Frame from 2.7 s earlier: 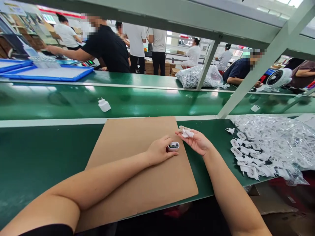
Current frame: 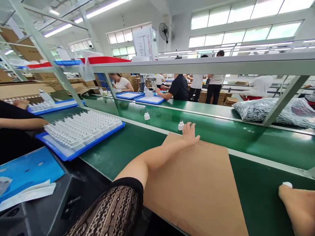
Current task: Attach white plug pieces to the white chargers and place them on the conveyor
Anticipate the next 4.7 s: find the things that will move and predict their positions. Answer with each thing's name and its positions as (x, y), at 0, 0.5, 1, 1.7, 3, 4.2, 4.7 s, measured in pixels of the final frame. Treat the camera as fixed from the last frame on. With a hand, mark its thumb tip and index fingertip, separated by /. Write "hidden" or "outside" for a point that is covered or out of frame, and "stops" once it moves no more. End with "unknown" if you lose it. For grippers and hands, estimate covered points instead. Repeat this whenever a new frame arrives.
white plug piece: hidden hidden (244, 167) (222, 171) (223, 172) (231, 174) (221, 179)
left hand: (199, 137)/(195, 125) (223, 185)/(224, 176) (223, 178)/(221, 158) (220, 175)/(222, 168) (219, 176)/(220, 174) (212, 167)/(215, 161) (230, 154)/(227, 145)

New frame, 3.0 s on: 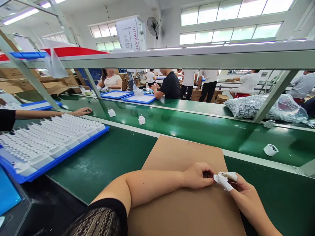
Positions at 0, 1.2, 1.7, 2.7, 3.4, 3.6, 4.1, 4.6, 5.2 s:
white charger body: (270, 150) (270, 150) (270, 150) (228, 177) (213, 176) (211, 176) (211, 177) (213, 177) (218, 180)
white plug piece: (220, 178) (222, 179) (205, 179) (231, 171) (221, 179) (218, 178) (218, 177) (219, 177) (217, 172)
left hand: (215, 182)/(216, 180) (207, 172)/(210, 165) (226, 155)/(222, 146) (216, 177)/(214, 175) (220, 188)/(213, 182) (219, 187)/(214, 182) (219, 187)/(214, 182) (219, 187)/(214, 182) (223, 185)/(220, 178)
right hand: (219, 183)/(219, 176) (225, 177)/(224, 175) (215, 188)/(221, 193) (237, 174)/(233, 169) (222, 178)/(218, 171) (219, 178)/(214, 171) (221, 179)/(214, 176) (224, 180)/(216, 177) (225, 174)/(225, 161)

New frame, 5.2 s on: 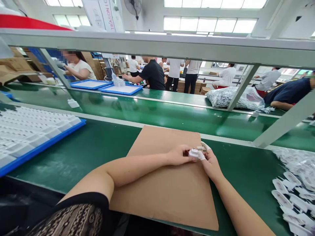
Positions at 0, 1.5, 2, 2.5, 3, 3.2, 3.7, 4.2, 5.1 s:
white charger body: (193, 155) (153, 117) stops
white plug piece: (195, 152) (152, 113) stops
left hand: (197, 160)/(196, 155) (197, 154)/(201, 154) (198, 159)/(203, 158) (200, 160)/(205, 158) (198, 163)/(200, 161) (195, 163)/(193, 163) (196, 164)/(193, 162) stops
right hand: (199, 150)/(201, 142) (196, 159)/(193, 156) (193, 162)/(195, 164) (193, 163)/(192, 161) (193, 164)/(189, 162) (192, 164)/(189, 163) (191, 166)/(190, 164) (189, 165)/(188, 165) (189, 164)/(189, 168)

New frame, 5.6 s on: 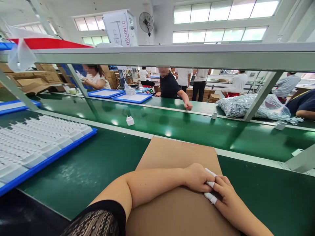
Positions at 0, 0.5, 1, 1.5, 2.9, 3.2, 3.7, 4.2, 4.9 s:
left hand: (211, 188)/(207, 186) (211, 188)/(207, 186) (211, 189)/(207, 186) (208, 187)/(209, 192) (219, 190)/(211, 197) (217, 189)/(213, 196) (220, 184)/(210, 191) unknown
right hand: (206, 191)/(204, 192) (206, 192)/(204, 193) (207, 192)/(205, 194) (204, 200)/(202, 192) (202, 200)/(202, 188) (204, 199)/(202, 189) (205, 196)/(204, 185) (235, 179)/(244, 168) (255, 186)/(254, 179)

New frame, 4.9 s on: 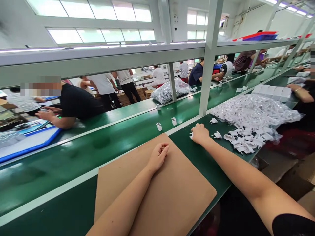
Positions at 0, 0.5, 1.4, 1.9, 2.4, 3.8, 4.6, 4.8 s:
white charger body: (159, 126) (159, 126) (163, 147) (159, 151) (155, 153) (149, 156) (139, 135) (131, 135)
white plug piece: (191, 135) (186, 132) (176, 140) (165, 142) (151, 148) (142, 156) (137, 133) (129, 132)
left hand: (168, 146)/(168, 145) (159, 137)/(156, 137) (163, 151)/(162, 147) (168, 155)/(167, 151) (168, 155)/(167, 153) (168, 155)/(164, 156) (147, 135)/(145, 133) (140, 133)/(136, 132)
right hand: (192, 136)/(191, 132) (182, 133)/(179, 132) (172, 143)/(171, 139) (171, 142)/(172, 137) (167, 142)/(168, 140) (165, 149)/(160, 149) (179, 131)/(180, 126) (181, 132)/(180, 130)

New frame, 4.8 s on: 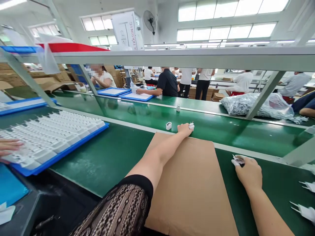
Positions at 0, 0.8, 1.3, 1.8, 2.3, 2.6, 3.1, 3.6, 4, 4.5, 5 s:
white charger body: (191, 127) (182, 127) stops
white plug piece: (192, 125) (182, 124) stops
white charger body: (168, 126) (185, 134) (205, 164) (205, 165) (206, 165) (206, 166) (205, 166) (203, 165) (203, 166) (205, 168) (187, 129)
white plug piece: (236, 161) (225, 156) (217, 160) (212, 160) (216, 159) (217, 159) (213, 160) (207, 163) (206, 164) (207, 165) (187, 126)
left hand: (194, 130)/(191, 126) (187, 136)/(186, 133) (207, 172)/(205, 164) (207, 172)/(205, 166) (205, 177)/(207, 155) (203, 171)/(213, 162) (203, 174)/(211, 162) (208, 173)/(207, 169) (207, 172)/(205, 169) (210, 174)/(208, 167) (189, 132)/(188, 128)
right hand: (236, 159)/(236, 157) (224, 157)/(221, 153) (215, 159)/(214, 155) (210, 161)/(212, 156) (213, 158)/(215, 158) (216, 159)/(217, 157) (212, 162)/(215, 152) (210, 163)/(206, 158) (208, 166)/(203, 166) (209, 168)/(205, 161) (256, 167)/(288, 174)

